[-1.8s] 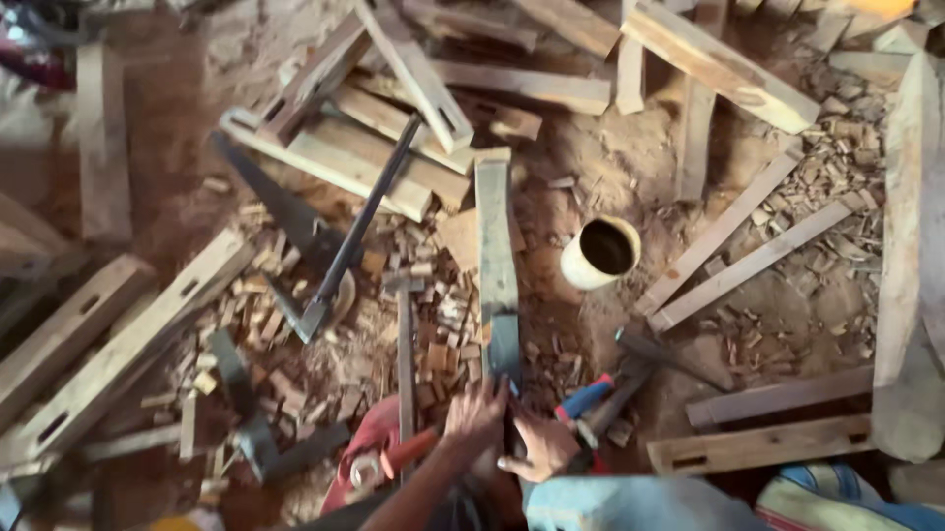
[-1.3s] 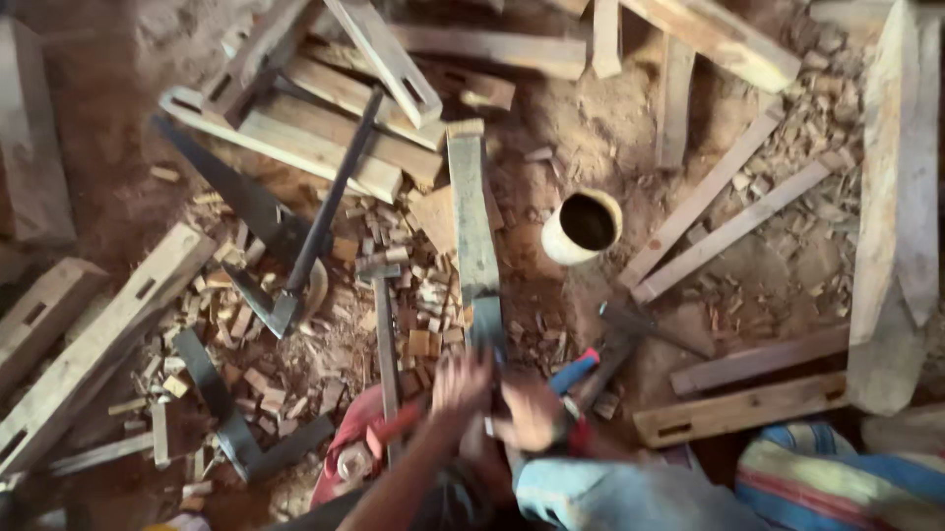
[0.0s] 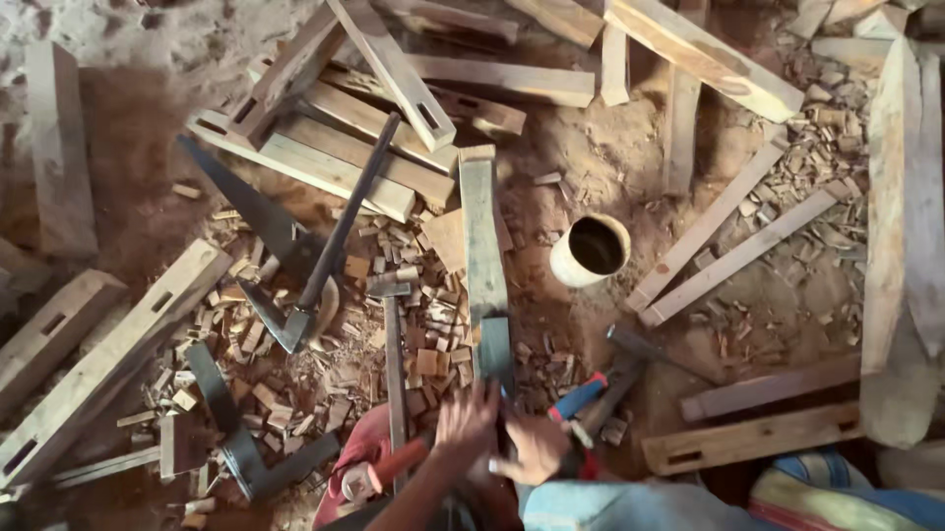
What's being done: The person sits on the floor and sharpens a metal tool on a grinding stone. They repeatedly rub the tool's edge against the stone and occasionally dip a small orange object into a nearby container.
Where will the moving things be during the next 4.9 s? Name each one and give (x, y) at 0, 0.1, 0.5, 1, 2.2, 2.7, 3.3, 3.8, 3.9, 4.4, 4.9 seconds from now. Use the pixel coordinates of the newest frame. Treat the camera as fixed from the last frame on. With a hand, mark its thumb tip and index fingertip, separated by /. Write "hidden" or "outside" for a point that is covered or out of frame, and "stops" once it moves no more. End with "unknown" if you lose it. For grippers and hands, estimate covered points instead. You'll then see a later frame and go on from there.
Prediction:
chisel with orange handle: (424, 445) (420, 406) (425, 431) (421, 404) (425, 453) (427, 435) (428, 354) (426, 352) (429, 397) (428, 412) (426, 443)
left hand: (485, 385)/(490, 351) (484, 373)/(484, 337) (487, 383)/(488, 347) (483, 381)/(482, 337) (480, 392)/(483, 356) (487, 380)/(487, 343) (484, 351)/(485, 320) (487, 345)/(486, 316) (504, 388)/(488, 332) (493, 382)/(492, 342) (487, 383)/(491, 351)
right hand: (479, 426)/(484, 378) (478, 407)/(487, 358) (487, 422)/(488, 372) (485, 398)/(498, 366) (485, 439)/(483, 367) (485, 430)/(483, 369) (484, 382)/(492, 330) (482, 381)/(488, 334) (485, 406)/(486, 366) (481, 416)/(485, 362) (480, 432)/(484, 374)

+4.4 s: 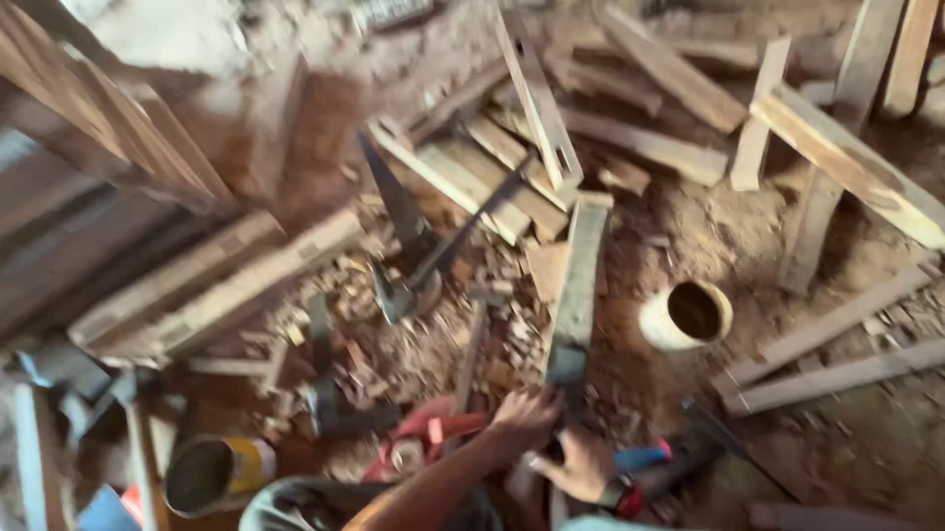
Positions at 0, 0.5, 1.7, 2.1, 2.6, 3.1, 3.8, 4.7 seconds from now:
chisel with orange handle: (483, 422) (474, 449) (494, 384) (490, 374) (491, 390) (481, 413) (485, 395) (485, 389)
left hand: (550, 419)/(560, 380) (544, 417)/(556, 389) (553, 382)/(555, 372) (547, 381)/(552, 357) (551, 382)/(553, 358) (548, 401)/(558, 374) (543, 386)/(558, 354) (545, 399)/(553, 365)
right hand: (535, 442)/(553, 391) (531, 454)/(549, 401) (535, 419)/(552, 379) (540, 420)/(555, 380) (539, 425)/(558, 392) (535, 439)/(551, 403) (539, 436)/(561, 409) (537, 430)/(570, 421)

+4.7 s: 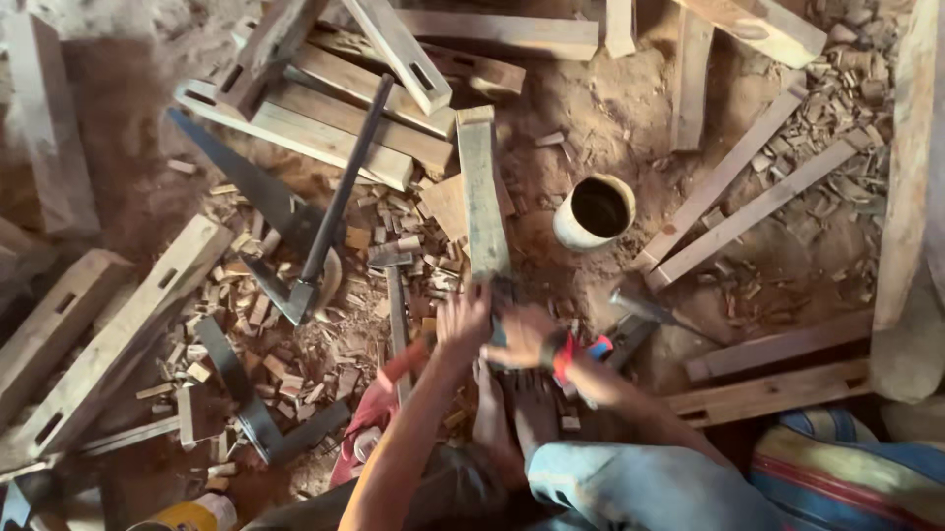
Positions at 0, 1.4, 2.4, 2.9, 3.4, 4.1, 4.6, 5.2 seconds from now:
chisel with orange handle: (427, 345) (428, 343) (429, 397) (427, 422) (427, 417) (428, 359) (427, 394) (427, 401)
left hand: (488, 331)/(486, 296) (485, 328)/(491, 297) (489, 353)/(498, 314) (490, 376)/(498, 338) (491, 362)/(498, 328) (487, 331)/(488, 294) (488, 346)/(490, 313) (486, 350)/(490, 317)
right hand: (487, 366)/(516, 345) (492, 371)/(511, 349) (492, 396)/(506, 354) (497, 403)/(500, 348) (490, 403)/(496, 347) (495, 365)/(503, 334) (492, 391)/(505, 360) (487, 386)/(488, 332)

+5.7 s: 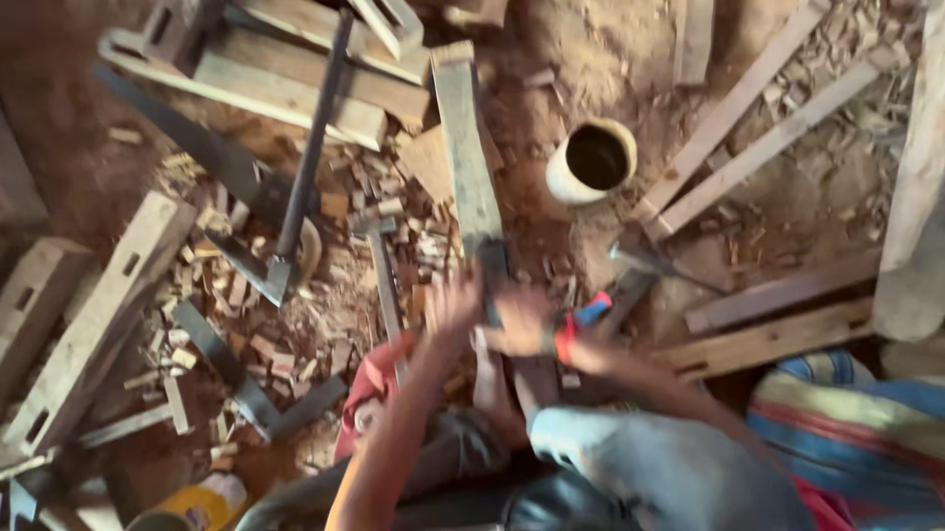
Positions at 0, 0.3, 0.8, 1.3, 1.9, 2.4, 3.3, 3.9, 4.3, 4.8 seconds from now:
chisel with orange handle: (415, 341) (421, 386) (446, 309) (501, 324) (517, 332) (520, 332) (511, 329) (484, 344) (479, 361) (492, 351)
left hand: (470, 305)/(475, 267) (482, 325)/(487, 283) (458, 246)/(471, 236) (493, 293)/(520, 303) (501, 308)/(535, 319) (507, 308)/(540, 321) (500, 302)/(524, 306) (466, 286)/(495, 289) (440, 296)/(470, 300) (477, 298)/(506, 303)
right hand: (483, 339)/(503, 315) (489, 379)/(489, 306) (495, 271)/(498, 214) (529, 279)/(516, 279) (525, 312)/(523, 299) (537, 312)/(530, 296) (563, 225)/(563, 208) (565, 170)/(564, 170) (530, 265)/(508, 253) (493, 279)/(497, 286)

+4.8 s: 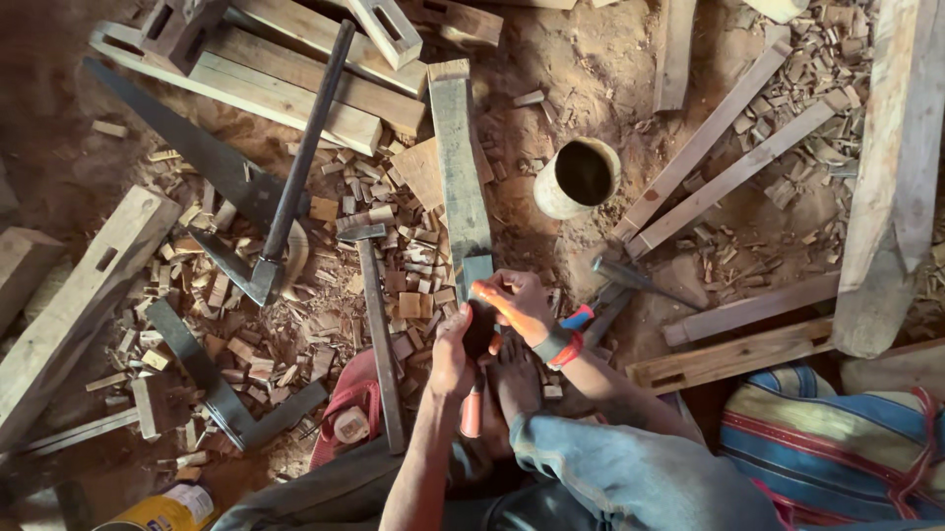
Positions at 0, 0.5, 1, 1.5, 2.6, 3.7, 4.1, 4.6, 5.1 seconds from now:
chisel with orange handle: (475, 360) (480, 357) (403, 337) (406, 373) (407, 313) (419, 369) (414, 353) (414, 386) (414, 400)
left hand: (463, 306)/(491, 311) (464, 321)/(499, 332) (465, 295)/(466, 279) (467, 327)/(470, 290) (490, 339)/(475, 277) (476, 323)/(483, 287) (475, 312)/(480, 280) (469, 325)/(475, 287) (463, 334)/(465, 300)
right hand: (478, 289)/(481, 296) (491, 326)/(483, 317) (518, 283)/(517, 253) (478, 367)/(477, 319) (479, 353)/(486, 299) (486, 378)/(487, 302) (482, 368)/(489, 290) (480, 387)/(479, 309) (483, 384)/(472, 314)

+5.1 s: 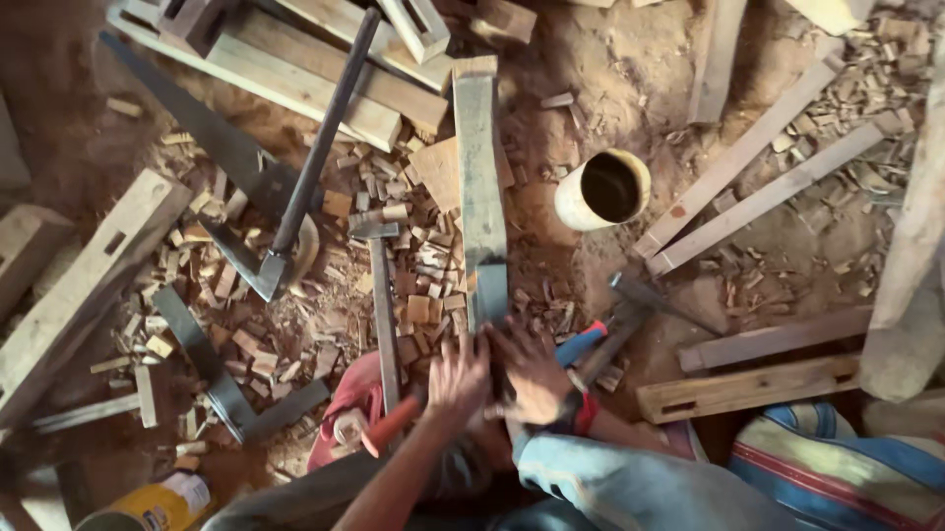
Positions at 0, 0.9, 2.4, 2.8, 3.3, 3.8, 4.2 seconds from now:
chisel with orange handle: (418, 403) (417, 396) (424, 318) (424, 336) (421, 331) (424, 337) (423, 318)
left hand: (471, 338)/(475, 303) (473, 330)/(475, 300) (478, 301)/(476, 281) (477, 299)/(475, 279) (473, 304)/(470, 279) (476, 306)/(475, 290) (476, 299)/(476, 281)
right hand: (489, 392)/(482, 320) (486, 384)/(480, 312) (486, 347)/(486, 273) (484, 362)/(484, 286) (489, 359)/(482, 283) stops

